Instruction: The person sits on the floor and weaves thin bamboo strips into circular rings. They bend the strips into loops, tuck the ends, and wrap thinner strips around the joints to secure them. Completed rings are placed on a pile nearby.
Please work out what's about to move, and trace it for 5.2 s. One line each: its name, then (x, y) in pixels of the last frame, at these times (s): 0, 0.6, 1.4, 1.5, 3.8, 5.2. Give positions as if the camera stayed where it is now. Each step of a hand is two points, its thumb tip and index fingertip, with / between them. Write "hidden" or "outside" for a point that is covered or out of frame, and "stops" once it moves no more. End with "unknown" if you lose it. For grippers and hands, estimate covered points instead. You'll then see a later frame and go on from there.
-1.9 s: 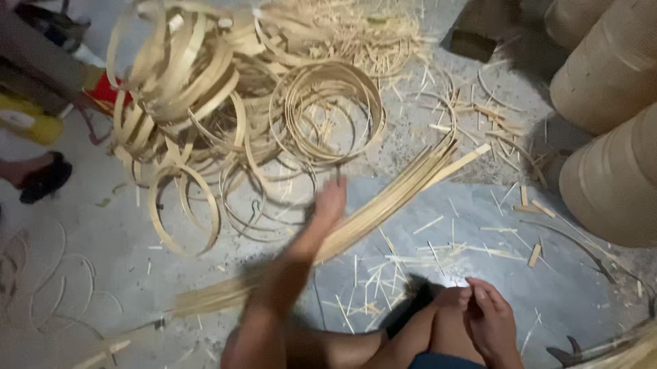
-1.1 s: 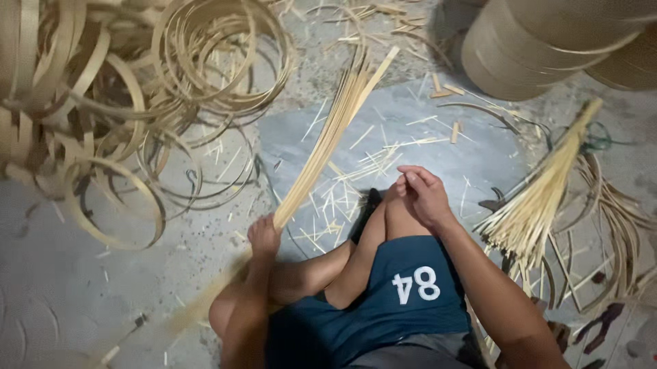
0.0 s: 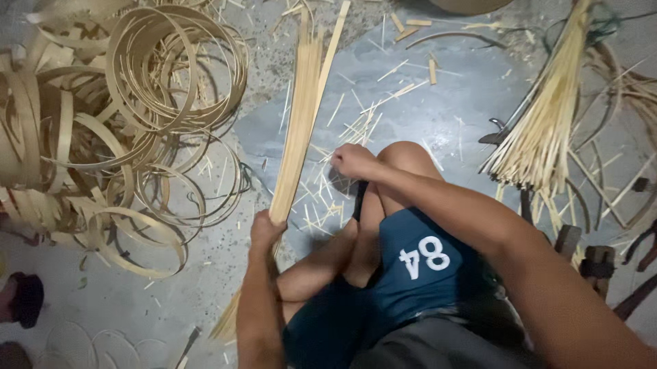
bundle of long flat bamboo strips: (289, 179) (273, 182) (272, 176) stops
wide flat bamboo strip: (320, 87) (323, 128) (295, 185) (307, 169) (291, 317) (336, 325)
left hand: (285, 222)/(275, 216) (268, 208)/(261, 203) (249, 231)/(257, 222) (250, 239)/(254, 229) (133, 334)/(130, 326) (304, 298)/(308, 276)
right hand: (331, 159)/(334, 160) (310, 161)/(315, 172) (308, 167)/(303, 173) (313, 159)/(307, 163) (354, 120)/(357, 124) (320, 276)/(307, 269)

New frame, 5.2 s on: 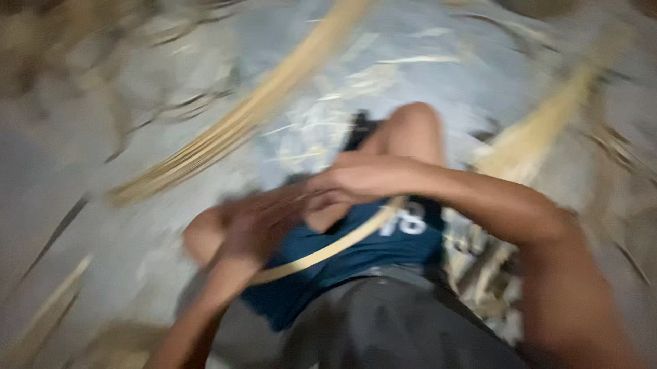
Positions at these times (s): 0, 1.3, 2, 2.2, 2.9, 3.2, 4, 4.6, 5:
wide flat bamboo strip: (323, 254) (343, 243) (348, 245) (353, 246) (308, 270) (305, 263) (308, 260) (317, 246) (300, 271)
thin bamboo binding strip: hidden hidden (491, 147) (478, 146) (397, 237) (390, 237) (301, 216) (275, 190) (307, 231)
left hand: (289, 224)/(300, 203) (228, 206)/(234, 197) (234, 213)/(234, 200) (248, 214)/(249, 199) (291, 233)/(285, 208) (290, 233)/(292, 207) (287, 230)/(291, 211) (299, 252)/(298, 221) (305, 224)/(313, 222)
right hand: (320, 203)/(304, 195) (491, 141)/(495, 142) (503, 138)/(495, 144) (497, 135)/(497, 136) (332, 243)/(328, 237) (337, 250)/(324, 243) (336, 243)/(318, 233) (300, 187)/(303, 197) (328, 242)/(305, 236)

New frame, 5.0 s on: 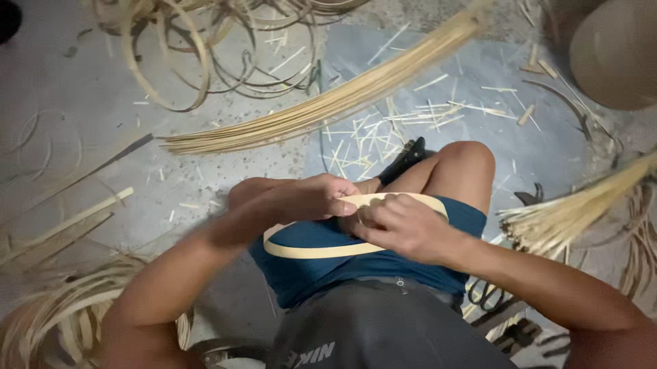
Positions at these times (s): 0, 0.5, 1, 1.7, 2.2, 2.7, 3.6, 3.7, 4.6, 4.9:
wide flat bamboo strip: (339, 251) (362, 241) (335, 248) (356, 244) (333, 248) (335, 245) (348, 280) (328, 250) (311, 80) (325, 115)
thin bamboo binding strip: (359, 215) (339, 174) (365, 278) (337, 197) (356, 261) (349, 244) (323, 200) (319, 199) (302, 180) (306, 191)
left hand: (354, 211)/(359, 213) (351, 223)/(352, 198) (346, 204)/(339, 202) (346, 223)/(345, 212) (343, 204)/(339, 186) (338, 208)/(348, 200) (297, 155)/(306, 155) (294, 162)/(302, 160) (297, 183)/(302, 182) (306, 189)/(310, 194)
right hand: (376, 231)/(356, 220) (353, 195)/(353, 200) (366, 231)/(350, 218) (335, 196)/(330, 193) (368, 233)/(353, 221) (363, 223)/(345, 216) (329, 188)/(304, 179) (326, 198)/(310, 185) (308, 178)/(313, 170) (323, 188)/(326, 174)

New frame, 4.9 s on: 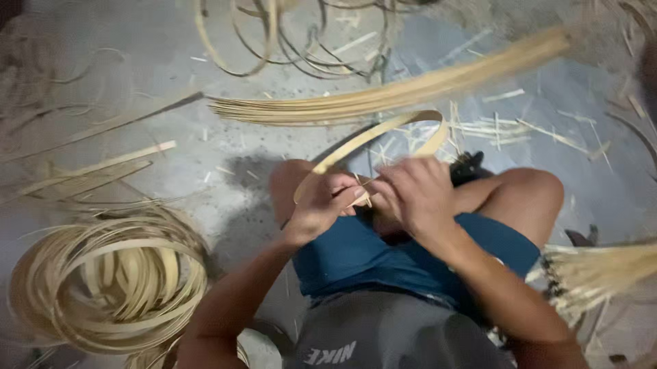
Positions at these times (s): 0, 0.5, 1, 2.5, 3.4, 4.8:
wide flat bamboo strip: (400, 120) (373, 135) (351, 131) (363, 258) (360, 204) outside
thin bamboo binding strip: (362, 191) (366, 179) (378, 165) hidden hidden hidden
left hand: (359, 188)/(358, 194) (369, 204)/(367, 214) (364, 172)/(365, 166) (333, 81)/(325, 85) (333, 127)/(323, 89) (301, 119)/(306, 107)
right hand: (380, 192)/(388, 178) (363, 191)/(374, 187) (397, 180)/(397, 165) (437, 173)/(433, 137) (454, 30)/(469, 24) outside

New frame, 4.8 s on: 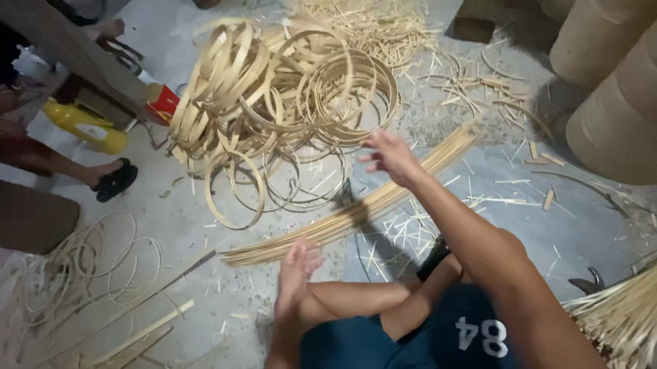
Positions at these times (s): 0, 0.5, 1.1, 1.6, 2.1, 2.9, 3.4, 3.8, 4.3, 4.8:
wide flat bamboo strip: hidden hidden (355, 228) (328, 237) (331, 222) (406, 250) (399, 283) (397, 306) (412, 313) (407, 319)
left hand: (302, 248)/(305, 238) (295, 279)/(309, 277) (284, 235)/(292, 236) (274, 267)/(280, 263) (267, 264)/(274, 258) (235, 286)/(240, 271) (212, 286)/(221, 274) (300, 227)/(314, 230) (393, 285)/(397, 272) (389, 275)/(393, 264)
right hand: (378, 134)/(372, 136) (474, 198)/(476, 201) (457, 193)/(459, 186) (449, 212)/(449, 199) (478, 209)/(472, 211) unknown

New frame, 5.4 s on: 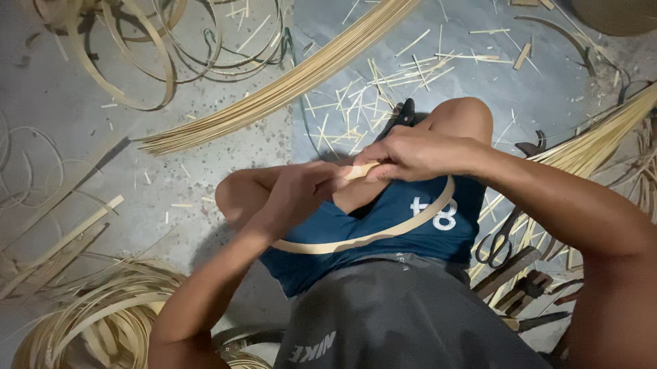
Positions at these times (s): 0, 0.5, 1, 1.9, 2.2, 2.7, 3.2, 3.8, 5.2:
wide flat bamboo strip: (359, 242) (371, 250) (395, 238) (393, 236) (375, 238) (363, 241) (378, 227) (371, 235) (391, 229)
thin bamboo binding strip: hidden hidden hidden hidden hidden (402, 256) (362, 156) (382, 124) (360, 224)
left hand: (338, 182)/(344, 171) (340, 183)/(343, 169) (331, 183)/(334, 171) (341, 177)/(349, 158) (346, 183)/(358, 162) (354, 204)/(361, 174) (357, 220)/(371, 196) (354, 209)/(373, 188) (368, 211)/(373, 189)
right hand: (371, 182)/(357, 166) (404, 141)/(391, 119) (589, 154)/(588, 160) (583, 166)/(583, 168) (474, 175)/(476, 175) (385, 222)/(381, 210) (370, 179)/(372, 185) (397, 234)/(396, 218) (362, 178)/(362, 182)

